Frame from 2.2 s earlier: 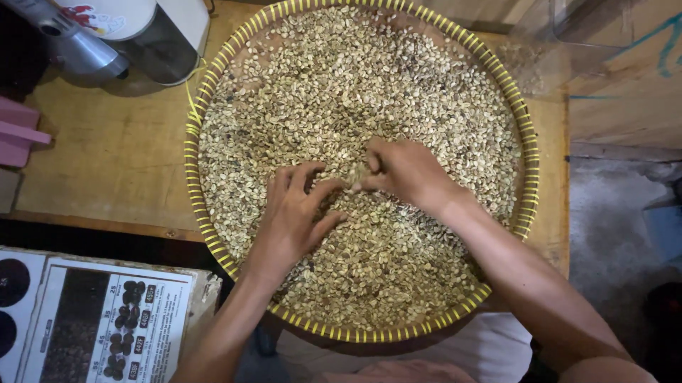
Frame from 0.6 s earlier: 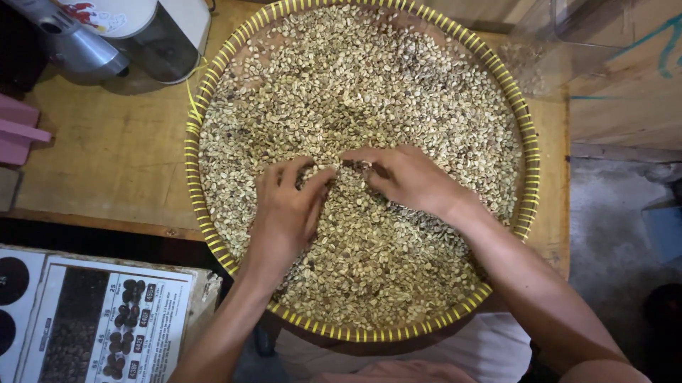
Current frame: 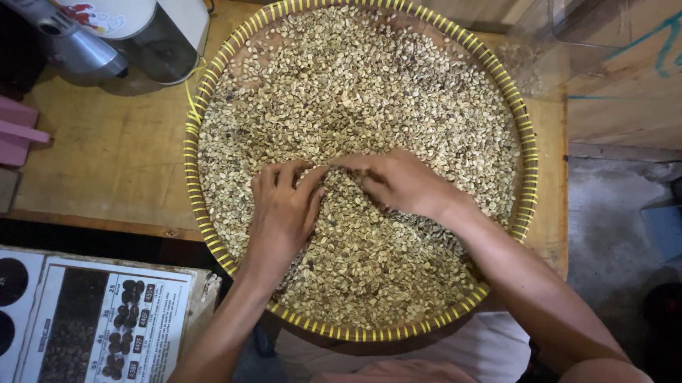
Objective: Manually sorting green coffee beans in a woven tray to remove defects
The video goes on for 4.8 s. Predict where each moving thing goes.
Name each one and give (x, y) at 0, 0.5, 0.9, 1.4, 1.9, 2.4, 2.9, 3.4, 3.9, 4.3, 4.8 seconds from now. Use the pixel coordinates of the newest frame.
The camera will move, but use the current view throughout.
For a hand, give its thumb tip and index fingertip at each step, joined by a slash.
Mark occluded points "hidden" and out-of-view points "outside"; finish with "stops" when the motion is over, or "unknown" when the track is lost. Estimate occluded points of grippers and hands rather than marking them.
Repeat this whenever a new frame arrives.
left hand: (321, 190)/(326, 176) (307, 184)/(312, 179) (318, 196)/(318, 190) (303, 192)/(318, 183) (309, 192)/(315, 185) (309, 192)/(314, 187) (316, 191)/(316, 176) (350, 212)/(346, 204) (304, 185)/(313, 162) (330, 196)/(332, 187) (326, 193)/(327, 172)
right hand: (365, 186)/(337, 172) (365, 187)/(356, 180) (368, 175)/(365, 169) (343, 225)/(340, 204) (337, 201)/(333, 196) (335, 202)/(329, 198) (369, 141)/(375, 154) (391, 122)/(381, 127) (361, 179)/(335, 172) (376, 151)/(352, 141) (360, 183)/(337, 183)

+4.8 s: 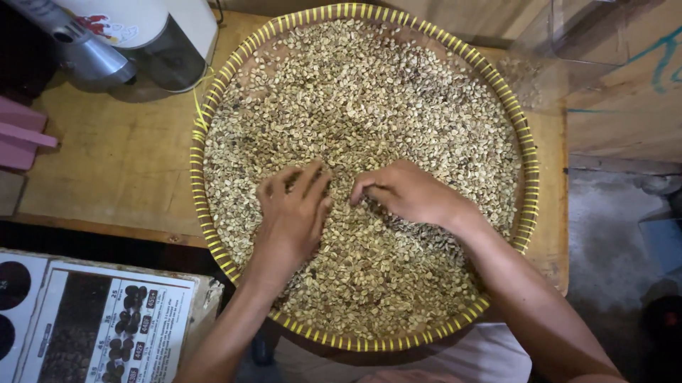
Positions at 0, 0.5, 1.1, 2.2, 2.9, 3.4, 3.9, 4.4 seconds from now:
left hand: (331, 200)/(331, 180) (313, 195)/(323, 187) (316, 193)/(324, 183) (317, 193)/(325, 184) (320, 196)/(326, 185) (320, 193)/(324, 180) (317, 189)/(321, 178) (311, 185)/(318, 173)
right hand: (364, 191)/(341, 191) (403, 137)/(384, 131) (373, 191)/(355, 183) (381, 181)/(364, 185) (373, 152)/(355, 148) (335, 153)/(328, 142) (328, 156)/(325, 145) (342, 138)/(336, 147)

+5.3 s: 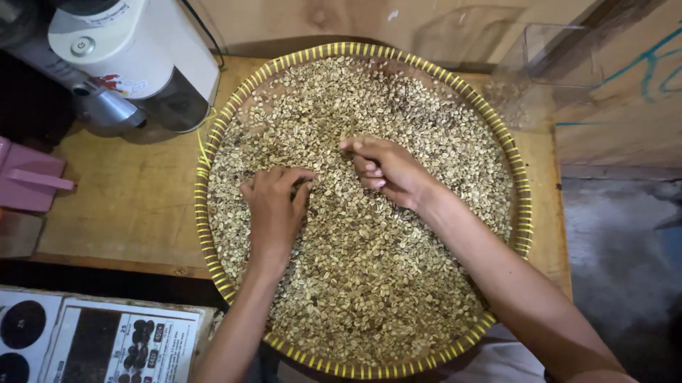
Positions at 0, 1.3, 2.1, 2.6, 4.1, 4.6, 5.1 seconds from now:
left hand: (310, 192)/(315, 184) (302, 174)/(301, 171) (331, 195)/(334, 180) (305, 189)/(308, 178) (342, 207)/(331, 186) (325, 197)/(323, 187) (331, 200)/(330, 196)
right hand: (357, 146)/(345, 150) (352, 152)/(335, 157) (351, 150)/(350, 155) (344, 196)/(335, 199) (371, 158)/(362, 140) (373, 196)/(356, 202) (380, 164)/(373, 146)

